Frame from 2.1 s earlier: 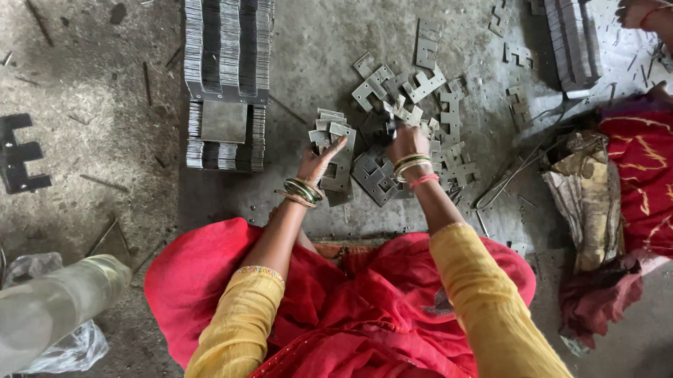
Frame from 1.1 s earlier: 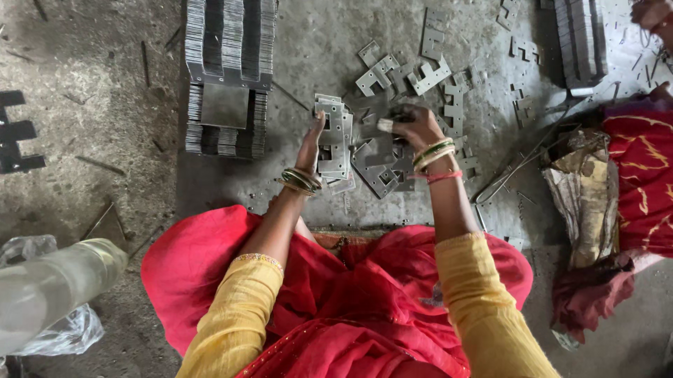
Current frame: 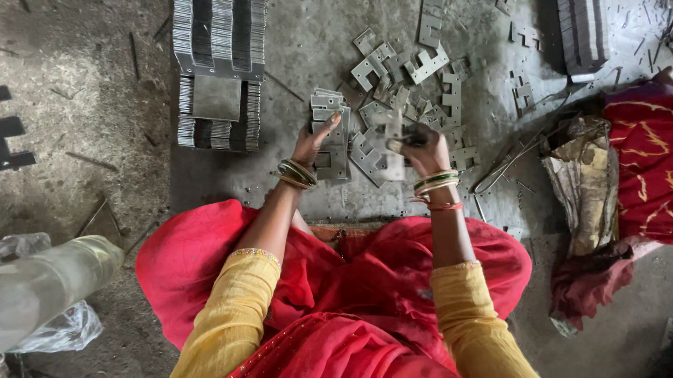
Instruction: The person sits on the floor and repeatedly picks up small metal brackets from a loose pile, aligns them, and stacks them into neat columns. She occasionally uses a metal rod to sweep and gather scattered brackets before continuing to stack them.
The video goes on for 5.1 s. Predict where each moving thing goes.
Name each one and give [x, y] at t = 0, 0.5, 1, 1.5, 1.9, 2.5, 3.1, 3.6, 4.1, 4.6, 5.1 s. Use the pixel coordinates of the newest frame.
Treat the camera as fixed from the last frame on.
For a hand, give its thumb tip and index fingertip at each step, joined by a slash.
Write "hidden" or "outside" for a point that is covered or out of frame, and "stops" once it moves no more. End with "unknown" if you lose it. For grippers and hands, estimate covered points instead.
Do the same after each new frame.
bunch of E-shaped metal brackets: [331, 136] [329, 137] [336, 143] [338, 147] [340, 148] [335, 146] [340, 147] [339, 146] [336, 141] [336, 146] [333, 137]
right hand: [392, 145]/[402, 134] [366, 166]/[378, 149] [373, 134]/[367, 113] [435, 148]/[446, 140] [415, 161]/[418, 162] [400, 120]/[404, 114] [397, 162]/[408, 158] [405, 137]/[406, 112] [401, 137]/[407, 118] [398, 118]/[390, 87] [397, 113]/[397, 86]

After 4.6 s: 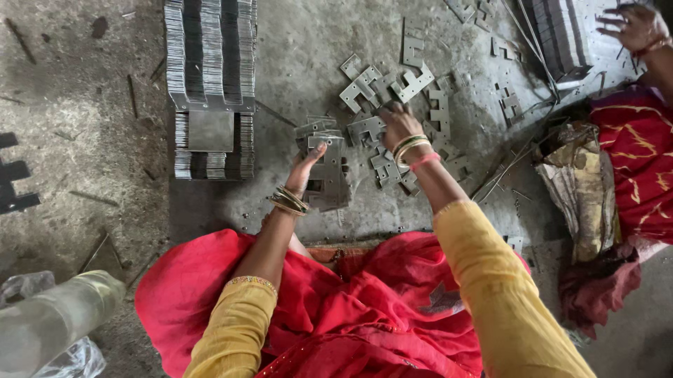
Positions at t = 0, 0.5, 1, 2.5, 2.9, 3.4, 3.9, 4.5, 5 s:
left hand: [319, 148]/[324, 143] [320, 142]/[321, 135] [310, 146]/[319, 137] [312, 145]/[317, 140] [318, 145]/[327, 147] [321, 160]/[328, 155] [330, 152]/[337, 152] [331, 161]/[335, 160] [330, 158]/[335, 161]
right hand: [385, 134]/[374, 106] [383, 130]/[382, 105] [372, 143]/[383, 131] [390, 139]/[399, 116] [384, 155]/[382, 140] [434, 172]/[415, 161] [418, 166]/[407, 157] [457, 181]/[449, 162] [460, 172]/[454, 167]

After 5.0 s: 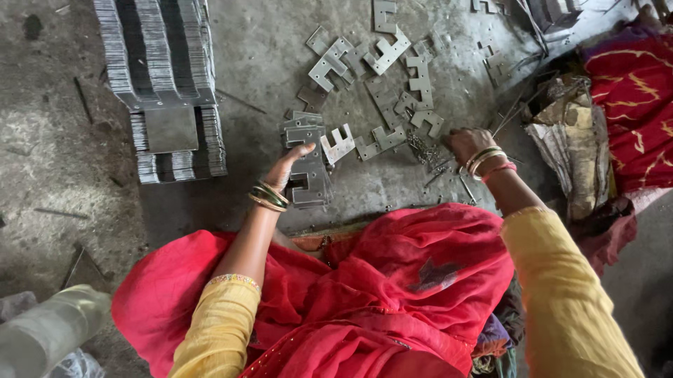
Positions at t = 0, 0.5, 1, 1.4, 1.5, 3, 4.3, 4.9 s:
bunch of E-shaped metal brackets: [308, 162] [311, 163] [308, 158] [302, 154] [299, 151] [279, 137] [335, 174] [325, 181]
left hand: [307, 145]/[315, 146] [310, 145]/[320, 145] [297, 135]/[314, 133] [285, 130]/[305, 132] [280, 127]/[300, 130] [258, 114]/[284, 117] [324, 188]/[319, 156] [332, 191]/[319, 165]
right hand: [452, 145]/[445, 140] [352, 159]/[350, 139] [353, 147]/[343, 129] [370, 144]/[349, 128] [385, 144]/[365, 124] [432, 139]/[436, 134] [331, 200]/[358, 139] [334, 204]/[336, 163]

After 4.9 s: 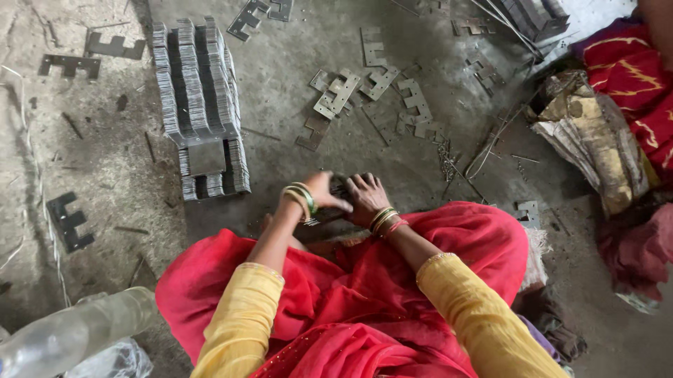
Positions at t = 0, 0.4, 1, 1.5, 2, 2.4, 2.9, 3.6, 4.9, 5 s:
bunch of E-shaped metal brackets: [336, 195] [320, 187] [321, 183] [322, 174] [206, 144] [188, 147] [205, 138] [207, 157] hidden hidden
forked metal rod: [489, 146] [489, 146] [489, 146] [489, 146] [489, 146] [489, 146] [489, 146] hidden [515, 108] [517, 109]
left hand: [343, 203]/[332, 185] [288, 160]/[294, 161] [291, 156]/[299, 149] [249, 166]/[235, 152] [214, 196]/[205, 184] [138, 133]/[147, 138] [148, 134]/[156, 131] [162, 124]/[157, 135] [315, 175]/[306, 168] [315, 175]/[306, 168]
right hand: [347, 215]/[343, 178] [333, 205]/[337, 167] [325, 201]/[334, 156] [327, 193]/[341, 166] [225, 165]/[237, 136] [200, 167]/[189, 127] [219, 162]/[242, 110] [203, 165]/[234, 115] [484, 144]/[490, 149] [492, 145]/[501, 146]

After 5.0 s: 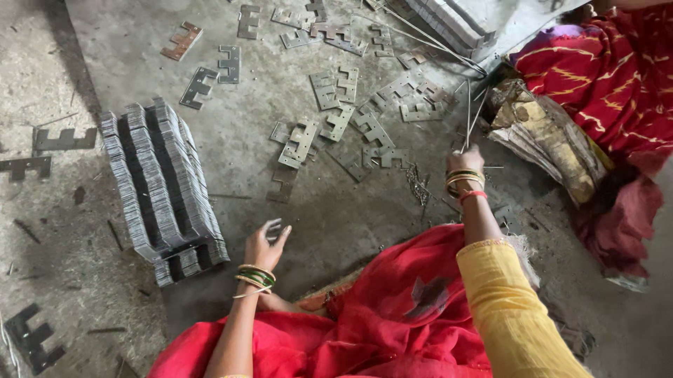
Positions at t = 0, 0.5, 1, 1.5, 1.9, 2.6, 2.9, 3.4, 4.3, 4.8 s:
forked metal rod: [471, 119] [449, 130] [508, 171] [428, 169] [400, 128] [407, 127] [435, 86] [368, 102] [376, 129] [371, 120]
right hand: [457, 154]/[466, 152] [455, 169]/[457, 163] [517, 212]/[518, 206] [455, 216]/[455, 207] [421, 177]/[421, 168] [414, 155]/[415, 152] [434, 113]/[429, 117] [386, 143]/[380, 138] [392, 169]/[390, 163] [385, 174]/[385, 165]

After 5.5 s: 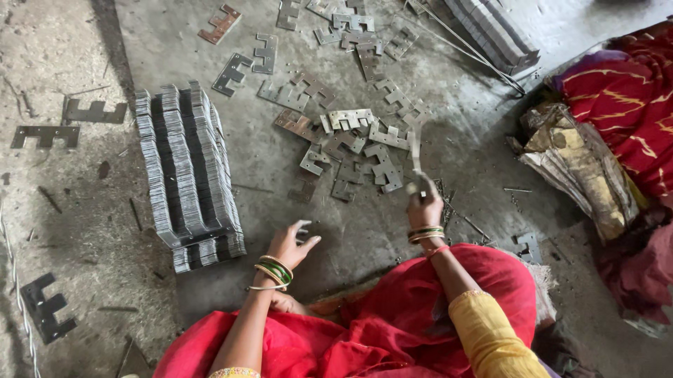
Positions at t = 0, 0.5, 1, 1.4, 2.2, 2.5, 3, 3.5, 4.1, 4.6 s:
forked metal rod: [414, 147] [395, 131] [362, 156] [336, 166] [440, 141] [506, 169] [528, 174] [527, 219] [527, 219] hidden
left hand: [319, 238]/[309, 222] [321, 237]/[312, 219] [321, 240]/[314, 218] [332, 226]/[326, 235] [327, 248]/[319, 228] [317, 241]/[308, 229] [327, 266]/[320, 258] [324, 250]/[319, 241] [322, 236]/[305, 220] [332, 200]/[300, 178]
right hand: [413, 189]/[419, 175] [401, 192]/[407, 180] [360, 223]/[364, 218] [340, 241]/[333, 235] [447, 180]/[446, 187] [522, 223]/[525, 224] [537, 236]/[544, 224] [454, 230]/[458, 214] [469, 189]/[469, 176] [474, 147]/[477, 137]

